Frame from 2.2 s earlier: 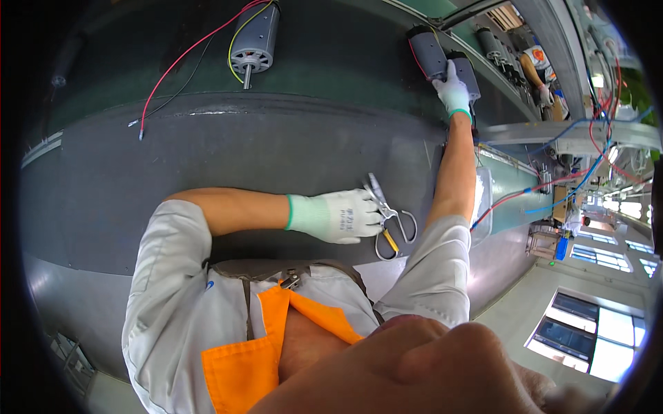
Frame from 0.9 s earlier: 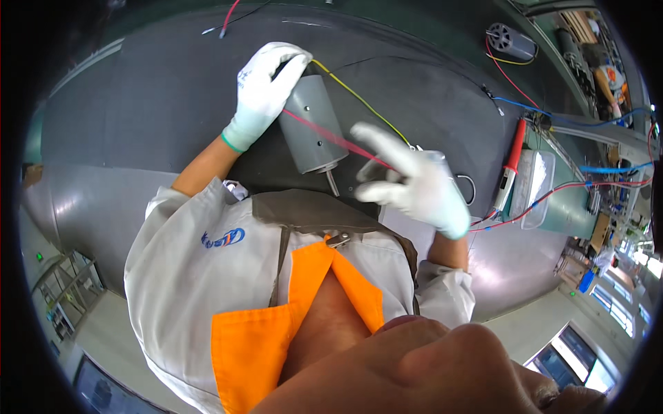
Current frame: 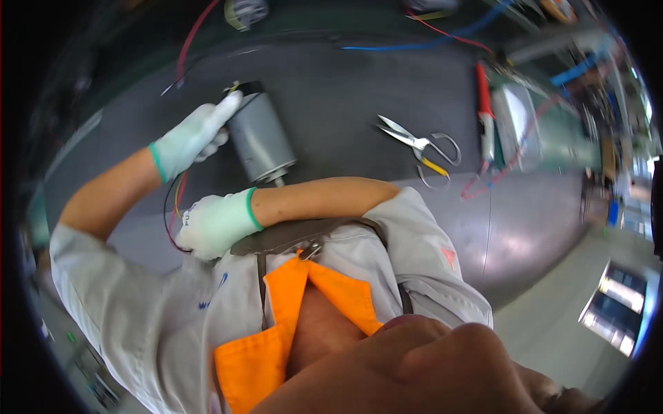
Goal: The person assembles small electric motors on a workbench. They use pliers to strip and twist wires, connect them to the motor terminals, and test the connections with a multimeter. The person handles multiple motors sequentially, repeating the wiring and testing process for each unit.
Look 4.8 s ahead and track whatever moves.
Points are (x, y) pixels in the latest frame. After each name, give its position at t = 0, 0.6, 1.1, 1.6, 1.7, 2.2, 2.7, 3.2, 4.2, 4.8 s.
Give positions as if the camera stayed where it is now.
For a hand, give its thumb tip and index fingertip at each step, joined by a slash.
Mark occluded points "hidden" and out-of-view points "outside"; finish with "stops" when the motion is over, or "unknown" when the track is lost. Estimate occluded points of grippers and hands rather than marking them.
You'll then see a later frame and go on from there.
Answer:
grey electric motor with wires: (259, 135) (273, 153) (277, 150) (273, 154) (270, 155) (273, 158) (283, 166) (288, 172) (294, 170) (288, 167)
white plastic cable tie: hidden hidden hidden (307, 132) (272, 123) (278, 89) (313, 102) (323, 111) (329, 116) (342, 80)
left hand: (239, 93)/(228, 136) (278, 108)/(276, 106) (279, 96)/(250, 129) (274, 100)/(245, 127) (271, 100)/(241, 133) (281, 96)/(279, 104) (300, 113)/(305, 112) (318, 114)/(324, 106) (309, 135)/(311, 131) (305, 121)/(309, 101)
right hand: (201, 244)/(198, 237) (511, 104)/(512, 104) (525, 102)/(527, 99) (342, 131)/(336, 111) (300, 144)/(293, 125) (314, 103)/(306, 90) (326, 102)/(329, 82) (331, 111)/(324, 98) (343, 93)/(329, 104) (429, 119)/(429, 102)

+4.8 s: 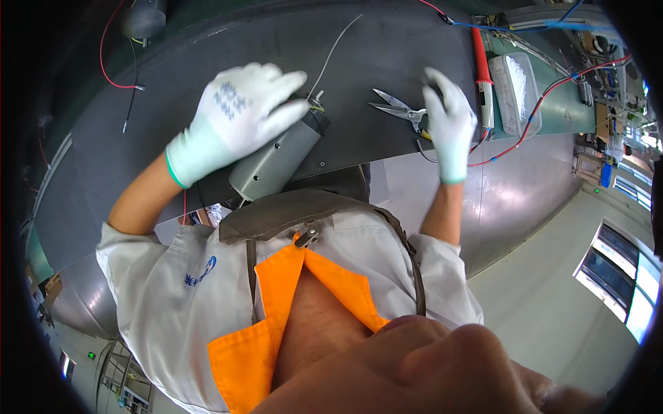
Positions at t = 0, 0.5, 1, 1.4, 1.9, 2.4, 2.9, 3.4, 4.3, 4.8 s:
grey electric motor with wires: (278, 157) (278, 150) (278, 150) (278, 150) outside outside outside outside outside outside
scissors with yellow-wrapped handle: (414, 117) (414, 126) (341, 124) (389, 95) (403, 102) stops
red and grey test probe: (484, 80) (484, 80) (484, 80) (484, 80) (484, 80) (484, 80) (484, 80) (484, 80) (471, 63) outside
blue test lead with black clip: (497, 28) (497, 28) (497, 28) (497, 28) (497, 28) (511, 31) (472, 93) (453, 48) (342, 9) (365, 8)
white plastic cable tie: (331, 54) (323, 59) (326, 64) (175, 229) hidden hidden hidden hidden hidden hidden
left hand: (292, 105)/(294, 81) (340, 45)/(341, 51) (339, 49)/(359, 40) (189, 210)/(188, 183) outside (238, 57)/(268, 54) (277, 22)/(303, 21) (272, 21)/(298, 18) (199, 44)/(229, 29) (205, 47)/(232, 31)
right hand: (430, 91)/(430, 72) (409, 158)/(419, 109) (358, 150)/(358, 98) (389, 119)/(396, 90) outside (512, 35)/(509, 25) (342, 71)/(335, 39) (311, 53)/(309, 6) (473, 83)/(485, 69) outside

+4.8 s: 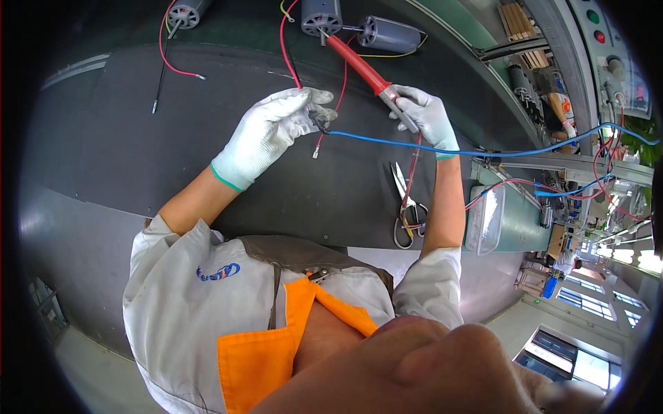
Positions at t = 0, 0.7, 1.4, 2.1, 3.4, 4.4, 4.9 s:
grey electric motor with wires: (321, 14) (329, 1) (167, 17) stops
grey electric motor with wires: (391, 35) (391, 35) (386, 28) (339, 154) (327, 184) (339, 203) (328, 204)
red and grey test probe: (375, 83) (465, 186) stops
blue test lead with black clip: (435, 149) (439, 147) (495, 170) stops
white plastic cable tie: hidden hidden hidden hidden hidden (469, 190) (366, 183)
left hand: (295, 92)/(319, 92) (311, 85)/(327, 103) (368, 20)/outside (333, 164)/(309, 103) (309, 136)/(273, 141) (315, 161)/(271, 166) (313, 155)/(279, 165)
right hand: (396, 98)/(390, 88) (419, 163)/(426, 138) (382, 152)/(375, 138) (377, 162)/(394, 138) (439, 184)/(438, 172) (486, 188)/(487, 182) (395, 175)/(382, 165)

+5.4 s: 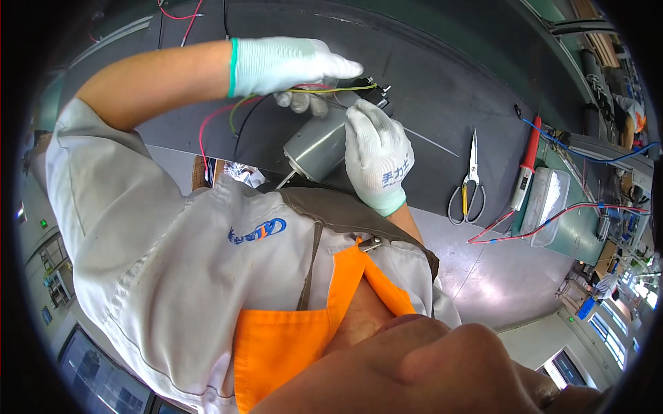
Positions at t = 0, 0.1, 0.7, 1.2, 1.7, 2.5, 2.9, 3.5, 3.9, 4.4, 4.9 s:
grey electric motor with wires: (326, 140) (326, 138) (335, 144) (345, 157) (354, 155) (349, 160) (354, 157) (355, 153) (355, 153) (365, 99) hidden
scissors with yellow-wrapped handle: (472, 177) (472, 177) (472, 177) (472, 177) (472, 177) (472, 177) (470, 191) (428, 164) (478, 184) (483, 191) (483, 191)
white plastic cable tie: (342, 101) (345, 94) (390, 93) (402, 109) (413, 106) (406, 118) (450, 98) (444, 112) (251, 174) hidden hidden
left hand: (363, 76)/(330, 101) (355, 76)/(334, 95) (369, 97)/(369, 98) (395, 109)/(402, 103) (382, 117)/(385, 105) (363, 134)/(382, 123) (406, 129)/(412, 122) (471, 114)/(463, 98) (241, 184)/(269, 162) (348, 84)/(360, 59) outside/(366, 4)
right hand: (351, 125)/(351, 111) (351, 126)/(351, 109) (406, 101)/(412, 75) (411, 112)/(405, 95) (433, 98)/(427, 94) (436, 79)/(419, 74) (456, 223)/(478, 201) (415, 188)/(440, 153) (463, 191)/(483, 176) (374, 113)/(371, 113) (546, 157)/(551, 153)

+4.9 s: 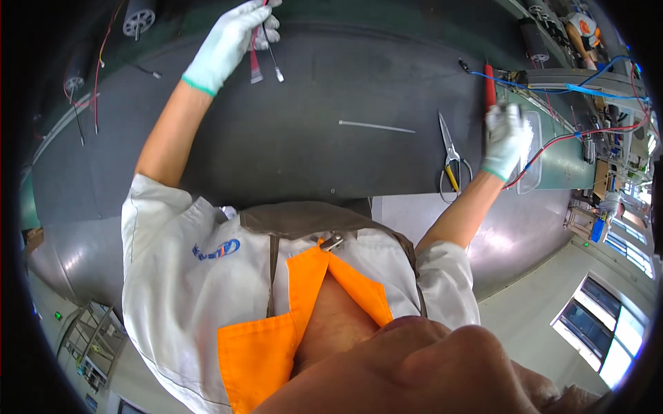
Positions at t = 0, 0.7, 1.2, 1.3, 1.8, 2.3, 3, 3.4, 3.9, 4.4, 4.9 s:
red and grey test probe: (490, 93) (490, 93) (490, 93) (490, 93) (490, 93) (490, 93) (334, 15) (441, 56) (495, 121) stops
blue test lead with black clip: (518, 85) (482, 133) (479, 117) (478, 115) (467, 100) (438, 92) (422, 71) (444, 71) (432, 89) (543, 103) (543, 103)
white plastic cable tie: (377, 126) (377, 126) (377, 126) (377, 126) (377, 126) (377, 126) (377, 126) (377, 126) (377, 126) (371, 126) (451, 144)
left hand: (264, 11)/(276, 12) (331, 39)/(350, 50) (334, 33)/(353, 40) (335, 34)/(355, 40) (329, 36)/(349, 39) (286, 26)/(316, 33) (256, 40)/(281, 39) (273, 37)/(296, 42) (272, 37)/(279, 40) (315, 133)/(329, 113) (444, 114)/(452, 110)
right hand: (506, 101)/(511, 95) (376, 104)/(367, 88) (379, 89)/(373, 74) (380, 87)/(373, 72) (365, 78)/(362, 64) (461, 110)/(479, 96) (367, 35)/(366, 26) (454, 85)/(455, 74) (394, 91)/(376, 69) (428, 108)/(432, 85) (455, 27)/(458, 11)

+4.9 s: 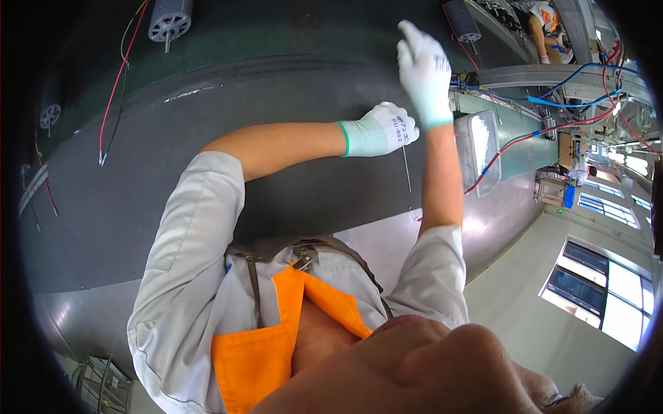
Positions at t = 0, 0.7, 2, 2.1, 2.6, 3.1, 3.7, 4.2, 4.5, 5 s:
grey electric motor with wires: (461, 21) (447, 23) (224, 180) (217, 170) (257, 230) (240, 262) (241, 248) (250, 244) (258, 250) (271, 256)
white plastic cable tie: (406, 168) (408, 159) (408, 159) (408, 159) (355, 176) (269, 207) (248, 146) (283, 153) (290, 157) (305, 167)
left hand: (398, 136)/(406, 131) (351, 59)/(360, 45) (214, 104)/(192, 145) (209, 108)/(189, 139) (256, 156)/(231, 171) (241, 166)/(216, 197) (246, 157)/(243, 157) (265, 163)/(267, 158) (282, 160)/(287, 154) (281, 171)/(288, 147)
right hand: (405, 45)/(408, 27) (437, 32)/(458, 33) (182, 277)/(168, 267) (242, 223)/(223, 205) (405, 118)/(408, 116) (309, 181)/(297, 157) (277, 179)/(272, 164) (302, 154)/(304, 119) (297, 158)/(288, 128) (327, 159)/(318, 156)

